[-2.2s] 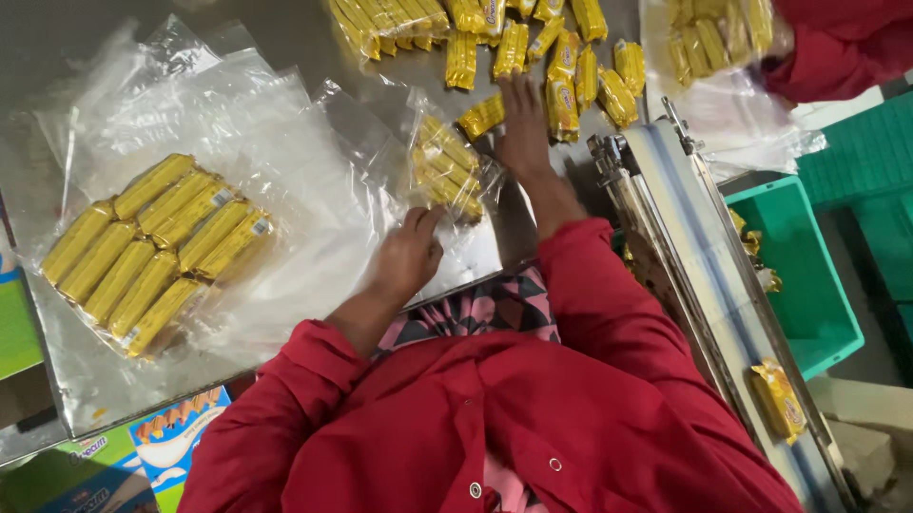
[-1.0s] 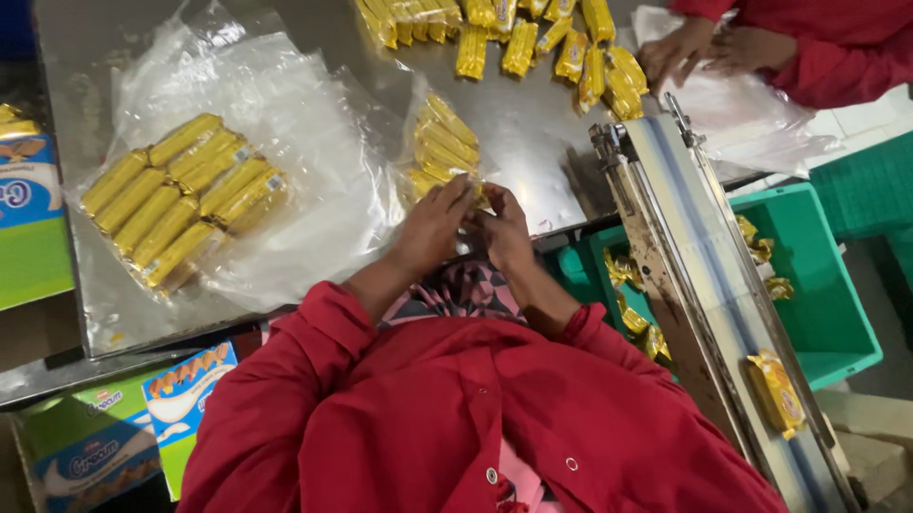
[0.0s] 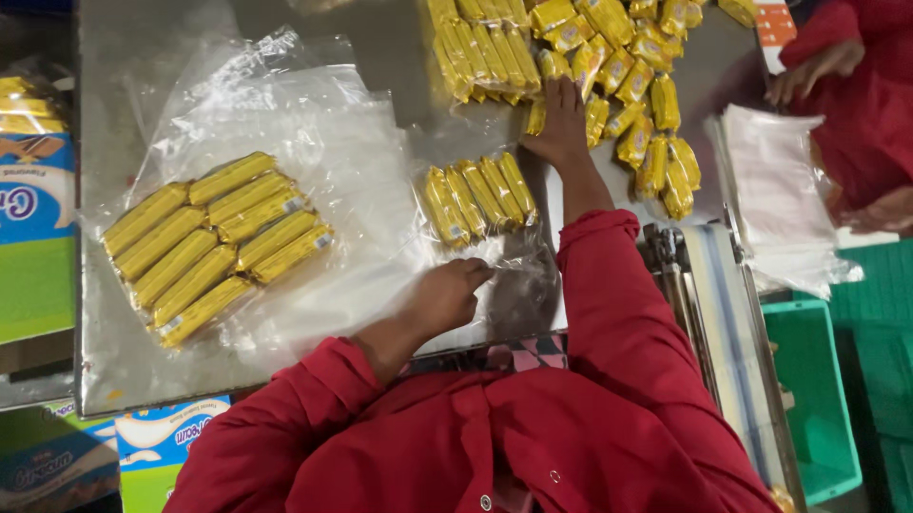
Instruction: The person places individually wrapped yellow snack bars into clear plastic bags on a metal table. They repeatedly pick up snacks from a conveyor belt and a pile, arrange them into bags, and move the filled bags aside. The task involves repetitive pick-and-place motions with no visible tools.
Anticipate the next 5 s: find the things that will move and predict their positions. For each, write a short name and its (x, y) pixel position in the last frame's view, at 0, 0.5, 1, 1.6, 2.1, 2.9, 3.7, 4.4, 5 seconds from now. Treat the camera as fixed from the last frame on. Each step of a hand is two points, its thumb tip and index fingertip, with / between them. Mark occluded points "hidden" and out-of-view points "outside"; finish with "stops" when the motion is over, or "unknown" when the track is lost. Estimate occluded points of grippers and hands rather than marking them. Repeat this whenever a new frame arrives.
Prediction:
clear plastic bag: (481, 211) (512, 220) (506, 208) (461, 274) (436, 333) (484, 255) (495, 218) (482, 257) (486, 287)
bunch of yellow snack bars: (542, 111) (579, 173) (590, 117) (570, 183) (591, 253) (498, 226) (507, 233) stops
bunch of yellow snack bars: hidden hidden hidden hidden hidden (602, 175) (616, 168) (573, 247) (572, 238)
right hand: (524, 138)/(555, 79) (578, 174)/(605, 147) (579, 111)/(619, 79) (552, 212)/(580, 168) (578, 264)/(614, 226) (495, 257)/(517, 242) (592, 161)/(644, 141) (559, 255)/(583, 246) (556, 264)/(589, 227)

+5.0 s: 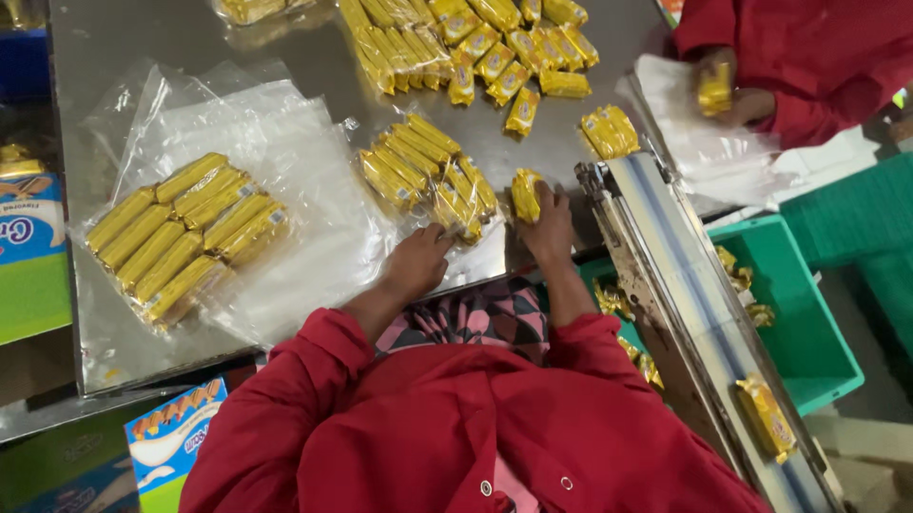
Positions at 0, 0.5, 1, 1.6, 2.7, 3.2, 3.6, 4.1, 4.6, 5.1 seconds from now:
clear plastic bag: (428, 178) (462, 166) (440, 170) (347, 74) (391, 103) stops
bunch of yellow snack bars: (526, 195) (506, 251) (461, 230) hidden hidden hidden hidden hidden hidden hidden
clear plastic bag: hidden hidden hidden (397, 189) (436, 190) (450, 187) (482, 188) (482, 173) (483, 168) (482, 149)
left hand: (441, 264)/(451, 242) (438, 259)/(449, 214) (457, 268)/(459, 239) (460, 277)/(446, 260) (432, 240)/(433, 219) (444, 236)/(443, 226) (453, 235)/(456, 217) (468, 227)/(456, 215) (460, 220)/(460, 203) (462, 208)/(459, 205)
right hand: (518, 224)/(540, 183) (527, 260)/(522, 233) (485, 255)/(496, 234) (451, 144)/(444, 104) (487, 170)/(491, 155) (499, 174)/(501, 163) (516, 168)/(516, 155) (517, 156)/(519, 140) (524, 143)/(522, 132) (521, 143)/(523, 130)

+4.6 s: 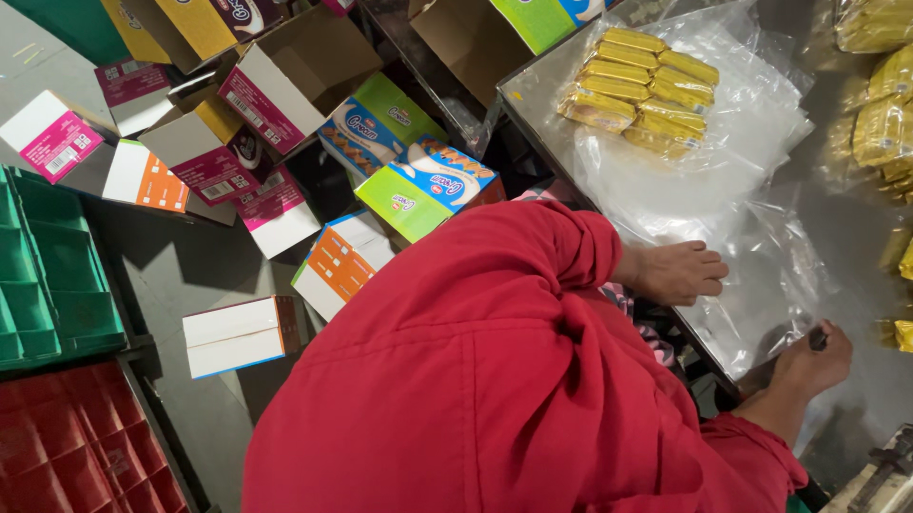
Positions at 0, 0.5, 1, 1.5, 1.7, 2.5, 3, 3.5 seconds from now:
clear plastic bag: (763, 292) (781, 281) (777, 272) (779, 266) (778, 263) (784, 316) (775, 329) (715, 275)
left hand: (690, 303)/(707, 293) (701, 299)/(702, 295) (697, 305)/(705, 290) (697, 299)/(709, 291) (696, 314)/(704, 291) (689, 295)/(699, 289) (679, 287)/(687, 284) (676, 266)/(674, 258)
right hand: (813, 324)/(824, 315) (809, 321)/(827, 315) (813, 318)/(832, 309) (813, 317)/(831, 310) (811, 318)/(828, 310) (806, 313)/(822, 308) (815, 310)/(834, 307) (741, 292)/(772, 278)

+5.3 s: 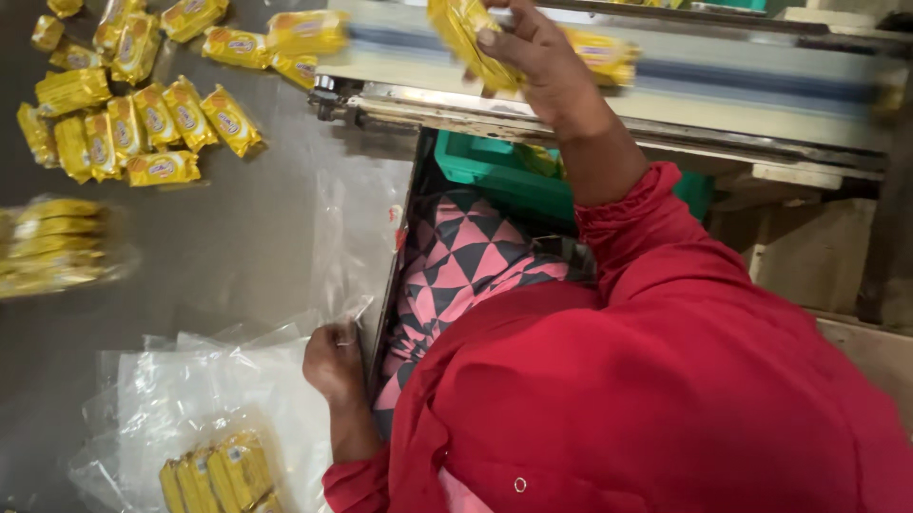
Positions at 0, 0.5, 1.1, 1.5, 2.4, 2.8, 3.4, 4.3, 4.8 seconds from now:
clear plastic bag: (349, 242) (332, 248) (289, 265) (296, 264) (292, 293) (294, 284) (297, 239) (290, 242) (269, 236)
bunch of yellow snack bars: (474, 40) (468, 50) (461, 62) (413, 50) (314, 263) (342, 269) (306, 268) (289, 244) (289, 244)
bunch of yellow snack bars: hidden hidden hidden hidden hidden hidden hidden (477, 59) (364, 267)
left hand: (348, 319)/(341, 332) (338, 319)/(337, 331) (342, 320)/(336, 323) (346, 320)/(342, 323) (299, 324)/(278, 315) (351, 325)/(316, 302) (328, 316)/(321, 307) (353, 304)/(334, 294) (336, 309)/(306, 291)
right hand: (493, 30)/(485, 13) (514, 64)/(516, 7) (484, 97)/(459, 46) (454, 84)/(418, 34) (333, 286)/(319, 232) (351, 279)/(334, 248) (333, 283)/(318, 245) (420, 88)/(408, 33) (363, 268)/(343, 244)

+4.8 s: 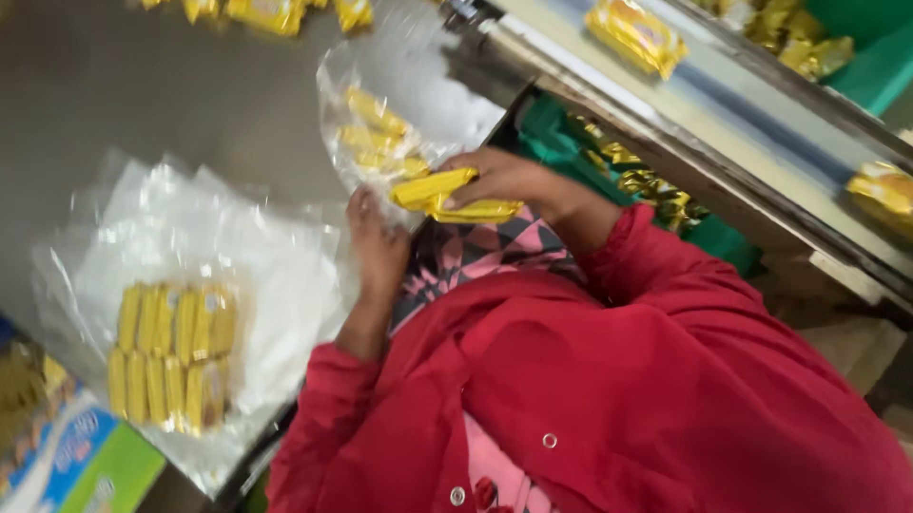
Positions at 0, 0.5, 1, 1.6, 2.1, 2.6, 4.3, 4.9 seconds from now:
clear plastic bag: (374, 125) (357, 173) (375, 165) (358, 136) (360, 137) (368, 146) (376, 141) (383, 130)
bunch of yellow snack bars: (449, 197) (364, 205) hidden hidden hidden hidden hidden hidden
bunch of yellow snack bars: hidden hidden hidden hidden outside outside (428, 136) (428, 136)
left hand: (396, 225)/(380, 194) (430, 228)/(439, 194) (451, 243)/(464, 206) (421, 212)/(414, 179) (393, 218)/(391, 181) (396, 218)/(386, 183) (427, 221)/(417, 192) (427, 213)/(414, 188)
right hand: (451, 197)/(439, 167) (413, 220)/(399, 193) (405, 210)/(393, 189) (401, 185)/(395, 163) (549, 0)/outside (647, 32)/outside (555, 7)/outside (601, 67)/outside

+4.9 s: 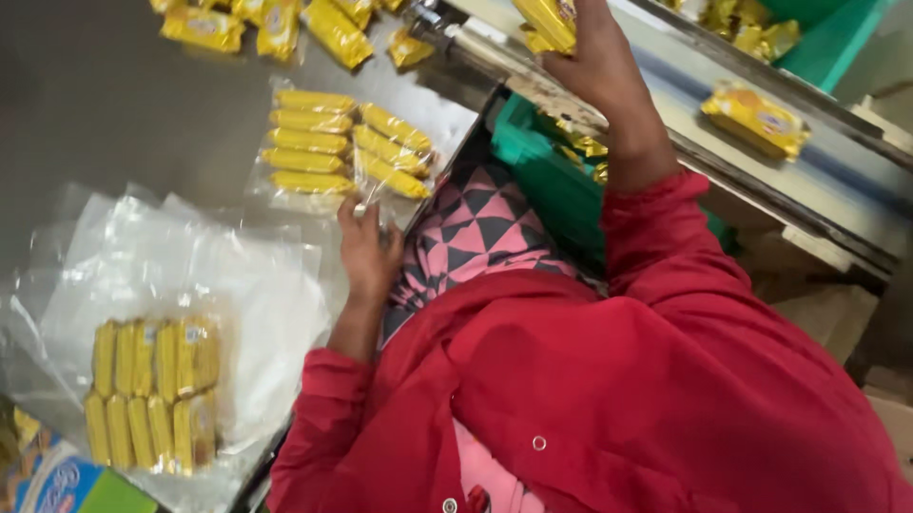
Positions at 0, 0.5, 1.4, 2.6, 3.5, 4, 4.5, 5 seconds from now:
clear plastic bag: (340, 147) (338, 138) (292, 112) (77, 109) stops
bunch of yellow snack bars: (548, 23) (428, 203) hidden hidden hidden hidden hidden hidden
clear plastic bag: hidden hidden (260, 294) (244, 234) (251, 257) (255, 249) (260, 250) (254, 238)
yellow snack bar: hidden hidden hidden hidden (562, 57) (567, 37) (576, 29) (485, 0)
left hand: (392, 227)/(376, 204) (390, 232)/(371, 195) (255, 319)/(246, 316) (311, 240)/(304, 244) (313, 258)/(313, 255) (328, 247)/(317, 253) (325, 243)/(317, 247) (325, 248)/(316, 256)
right hand: (545, 68)/outside (410, 206)/(410, 186) (325, 167)/(295, 154) (459, 86)/(464, 28) (540, 70)/(577, 34) (546, 55)/(577, 21) (559, 43)/(585, 15) (488, 25)/outside

